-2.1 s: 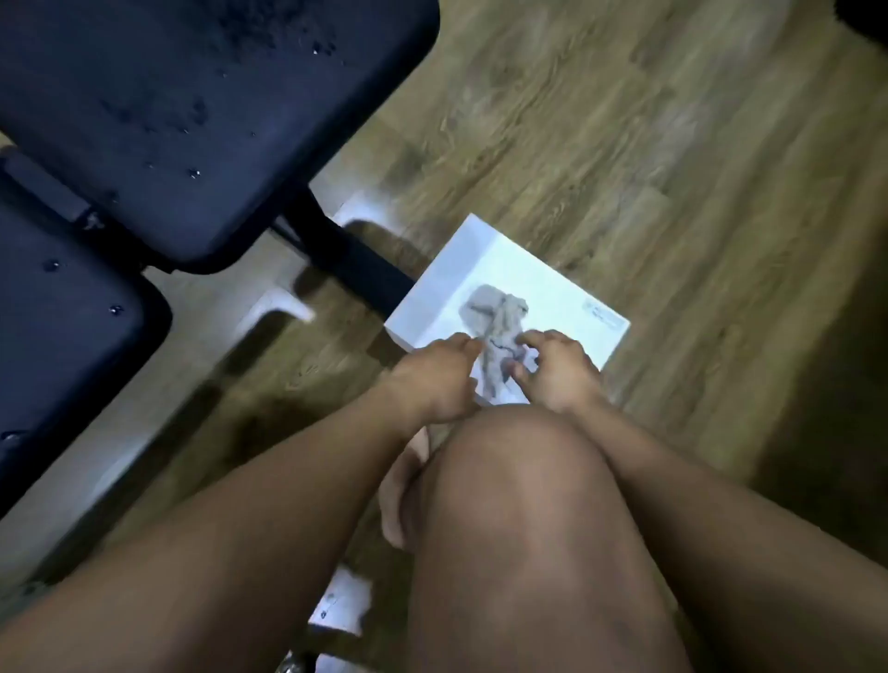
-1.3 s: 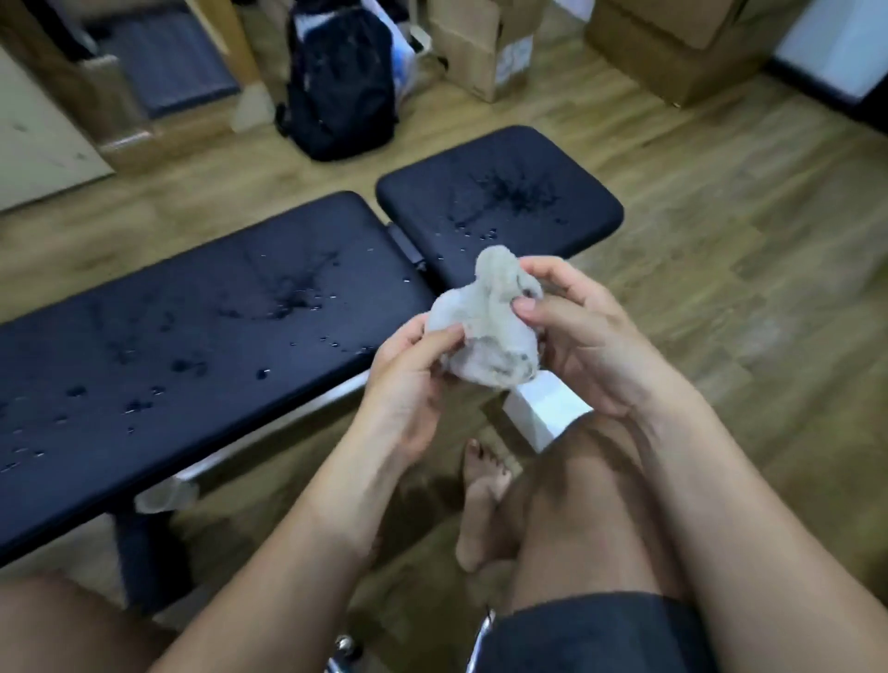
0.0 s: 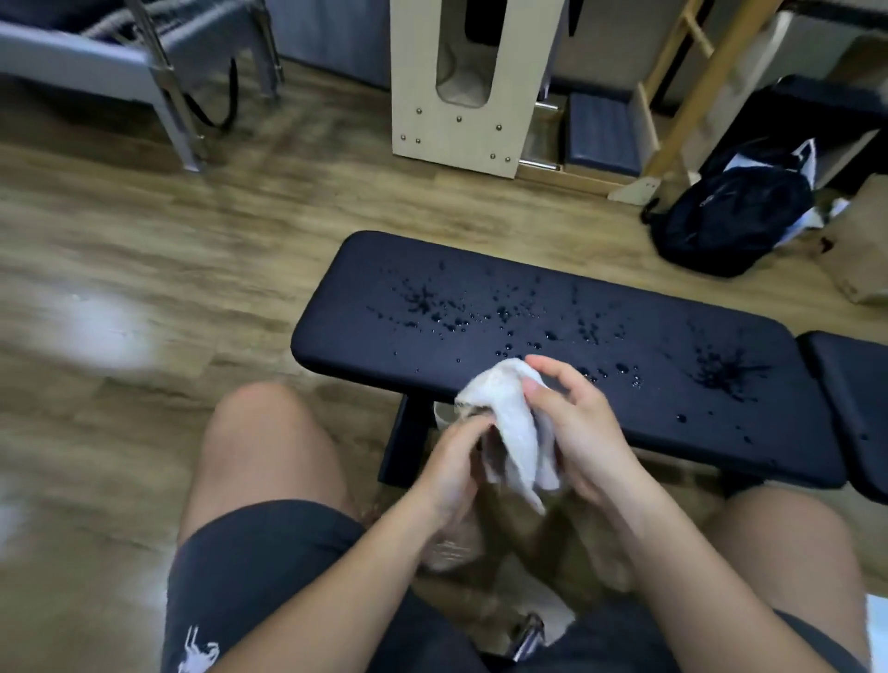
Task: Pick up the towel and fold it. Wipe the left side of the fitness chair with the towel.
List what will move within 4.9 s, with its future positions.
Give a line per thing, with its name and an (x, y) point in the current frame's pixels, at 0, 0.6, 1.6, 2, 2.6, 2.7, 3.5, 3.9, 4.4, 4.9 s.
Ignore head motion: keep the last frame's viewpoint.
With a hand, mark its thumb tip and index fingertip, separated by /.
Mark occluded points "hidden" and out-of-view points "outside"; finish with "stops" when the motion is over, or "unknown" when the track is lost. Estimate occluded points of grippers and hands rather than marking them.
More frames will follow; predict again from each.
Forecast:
small white towel: (511, 423) (515, 467) (515, 453) (495, 469) (490, 460) (487, 447) (457, 458) (416, 429) (358, 318) (359, 293)
left hand: (500, 412)/(516, 412) (455, 438)/(497, 440) (485, 425)/(494, 422) (464, 406)/(482, 413) (465, 444)/(439, 405) (455, 442)/(418, 385) (421, 457)/(430, 442) (391, 448)/(392, 444) (334, 340)/(334, 335) (323, 302)/(317, 286)
right hand: (521, 389)/(522, 360) (550, 463)/(558, 414) (544, 439)/(555, 394) (533, 425)/(518, 435) (520, 429)/(508, 426) (514, 435)/(522, 434) (482, 442)/(474, 429) (436, 397)/(429, 394) (362, 284)/(361, 273) (336, 319)/(360, 293)

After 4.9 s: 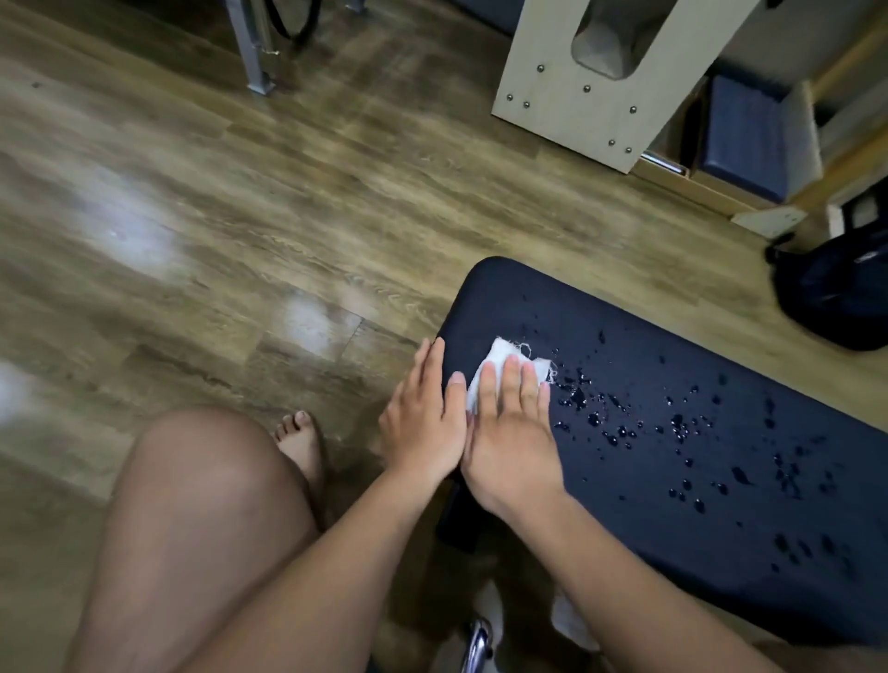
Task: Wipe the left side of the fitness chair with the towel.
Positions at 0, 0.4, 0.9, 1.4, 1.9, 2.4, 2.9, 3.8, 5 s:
small white towel: (505, 372) (507, 303) (478, 398) (473, 337) (476, 339) (419, 363) (453, 269) (386, 411) (496, 495)
left hand: (457, 377)/(439, 337) (435, 354)/(439, 328) (448, 371)/(439, 326) (448, 368)/(433, 328) (459, 383)/(446, 343) (507, 434)/(493, 401) (510, 435)/(503, 391) (518, 445)/(508, 393) (404, 348)/(424, 357)
right hand: (475, 413)/(498, 363) (497, 315)/(510, 280) (470, 415)/(473, 369) (459, 366)/(461, 326) (471, 353)/(469, 319) (404, 382)/(407, 370) (436, 287)/(452, 293) (369, 442)/(398, 438) (495, 547)/(488, 485)

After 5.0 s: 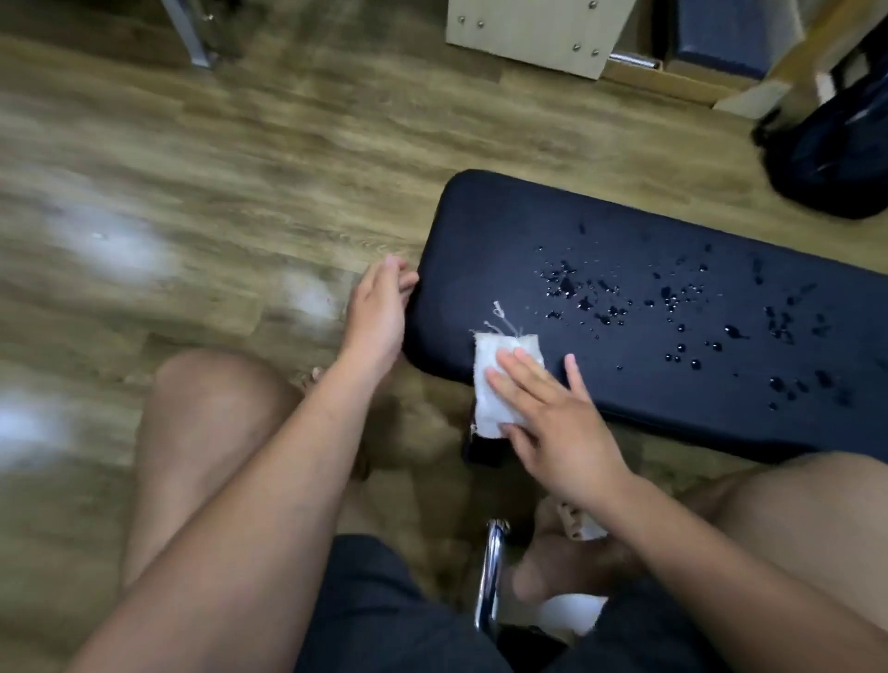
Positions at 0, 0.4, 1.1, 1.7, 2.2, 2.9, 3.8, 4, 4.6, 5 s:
small white towel: (502, 383) (425, 338) (433, 315) (518, 228) (435, 196) (447, 183) (470, 174) (492, 186) (515, 358) (541, 209)
left hand: (392, 261)/(413, 268) (369, 268)/(409, 291) (387, 276)/(414, 297) (494, 290)/(480, 247) (489, 304)/(481, 259) (484, 306)/(478, 260) (474, 307)/(475, 264) (476, 305)/(477, 261) (475, 291)/(466, 237) (472, 289)/(464, 244)
right hand: (509, 429)/(493, 375) (443, 373)/(422, 330) (442, 358)/(424, 320) (539, 216)/(515, 202) (435, 177)/(438, 183) (436, 186)/(440, 189) (467, 172)/(492, 164) (505, 177)/(510, 175) (512, 392)/(524, 364) (538, 221)/(551, 188)

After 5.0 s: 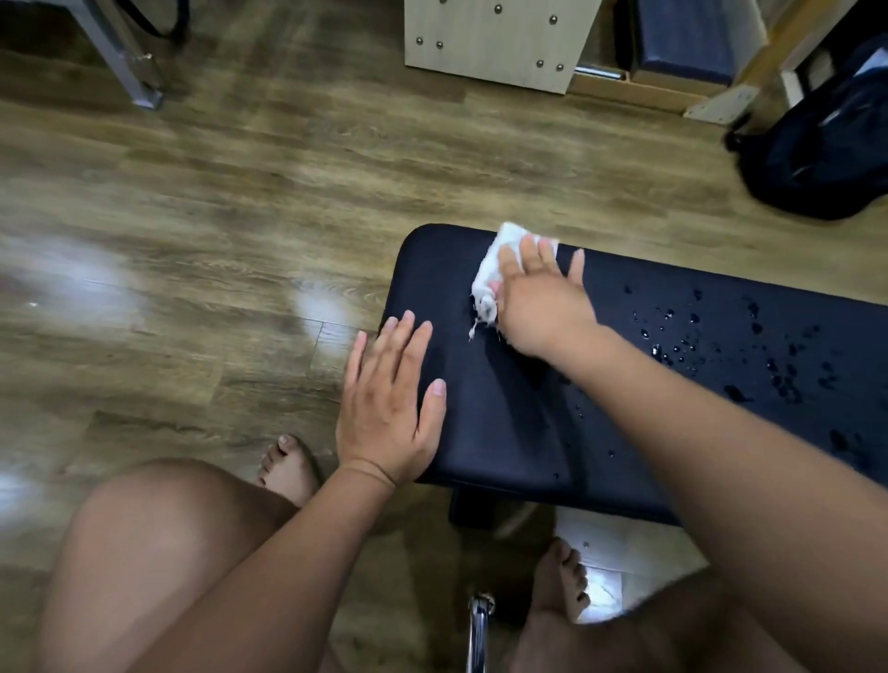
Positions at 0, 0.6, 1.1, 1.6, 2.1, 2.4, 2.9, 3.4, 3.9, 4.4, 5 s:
small white towel: (506, 268) (505, 452) (489, 244) (453, 455) (477, 238) (477, 360) (513, 614) (590, 556) (508, 478) (504, 278) (493, 457)
left hand: (433, 379)/(421, 323) (438, 380)/(424, 336) (434, 378)/(424, 335) (405, 361)/(398, 324) (413, 365)/(406, 333) (419, 367)/(408, 334) (451, 432)/(439, 373) (466, 519)/(463, 464) (430, 410)/(435, 377) (441, 379)/(444, 337) (443, 383)/(443, 339)
right hand: (504, 284)/(515, 244) (511, 512)/(503, 446) (512, 262)/(493, 256) (480, 511)/(448, 453) (503, 253)/(481, 254) (486, 407)/(467, 369) (541, 592)/(506, 570) (613, 568)/(590, 533) (516, 508)/(520, 443) (497, 295)/(517, 253) (493, 508)/(497, 445)

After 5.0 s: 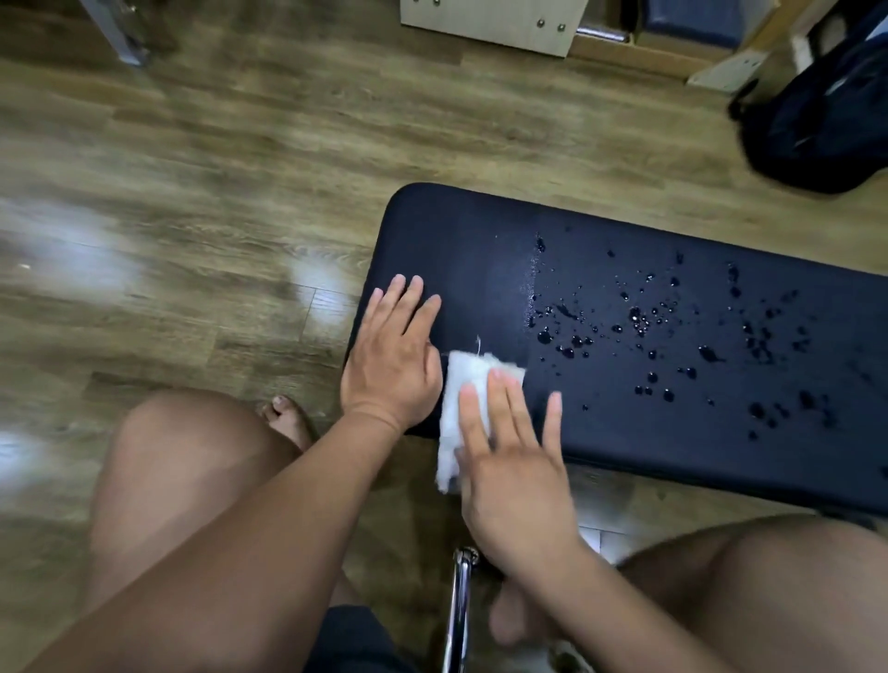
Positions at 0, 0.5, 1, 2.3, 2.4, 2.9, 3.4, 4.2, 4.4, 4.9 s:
small white towel: (472, 409) (487, 216) (480, 404) (524, 278) (524, 224) (504, 429) (447, 219) (443, 237) (562, 266) (453, 405)
left hand: (424, 338)/(427, 298) (423, 339)/(426, 297) (425, 342)/(426, 297) (427, 340)/(428, 297) (425, 340)/(428, 297) (424, 340)/(426, 297) (428, 344)/(428, 295) (398, 306)/(379, 262) (405, 306)/(399, 263) (407, 301)/(405, 271)
right hand: (469, 455)/(477, 399) (495, 235)/(505, 184) (479, 438)/(491, 390) (533, 276)/(538, 251) (536, 226)/(540, 210) (506, 450)/(515, 402) (446, 223)/(465, 186) (447, 265)/(454, 225) (564, 288)/(573, 259) (473, 452)/(470, 415)

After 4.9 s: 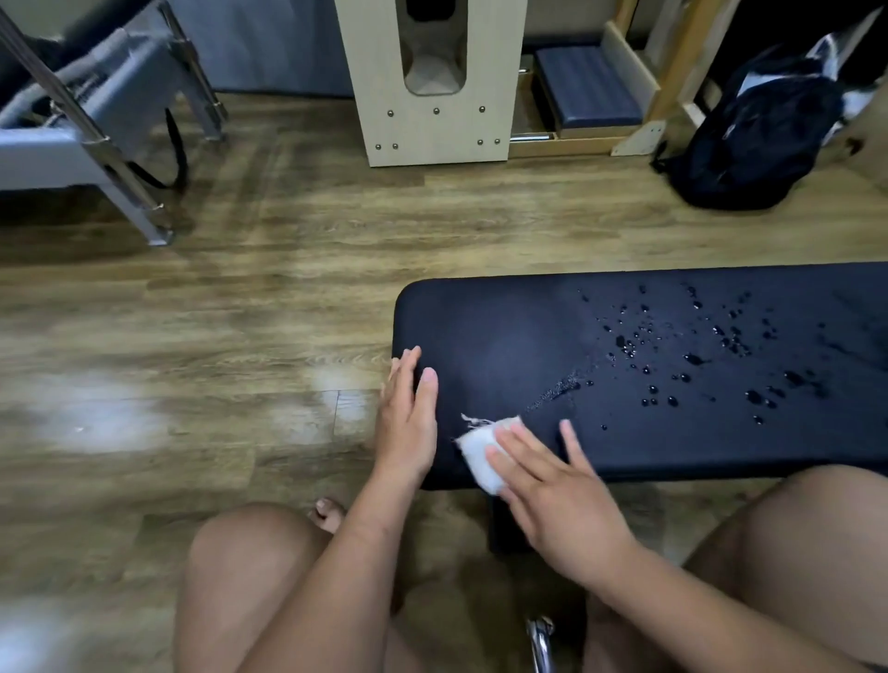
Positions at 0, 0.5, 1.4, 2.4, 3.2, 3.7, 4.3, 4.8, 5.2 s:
small white towel: (488, 452) (447, 396) (565, 379) (519, 354) (484, 438) (448, 285) (611, 434) (545, 430) (776, 416)
left hand: (430, 371)/(422, 349) (439, 375)/(423, 347) (457, 384)/(440, 364) (456, 385)/(439, 365) (449, 381)/(417, 359) (452, 384)/(416, 362) (554, 432)/(527, 383) (565, 425)/(535, 373) (582, 434)/(556, 386)
right hand: (517, 490)/(505, 460) (452, 430)/(441, 389) (583, 383)/(561, 359) (538, 394)/(520, 370) (510, 450)/(479, 432) (467, 295)/(451, 280) (638, 478)/(613, 436) (569, 468)/(550, 420) (770, 461)/(759, 447)

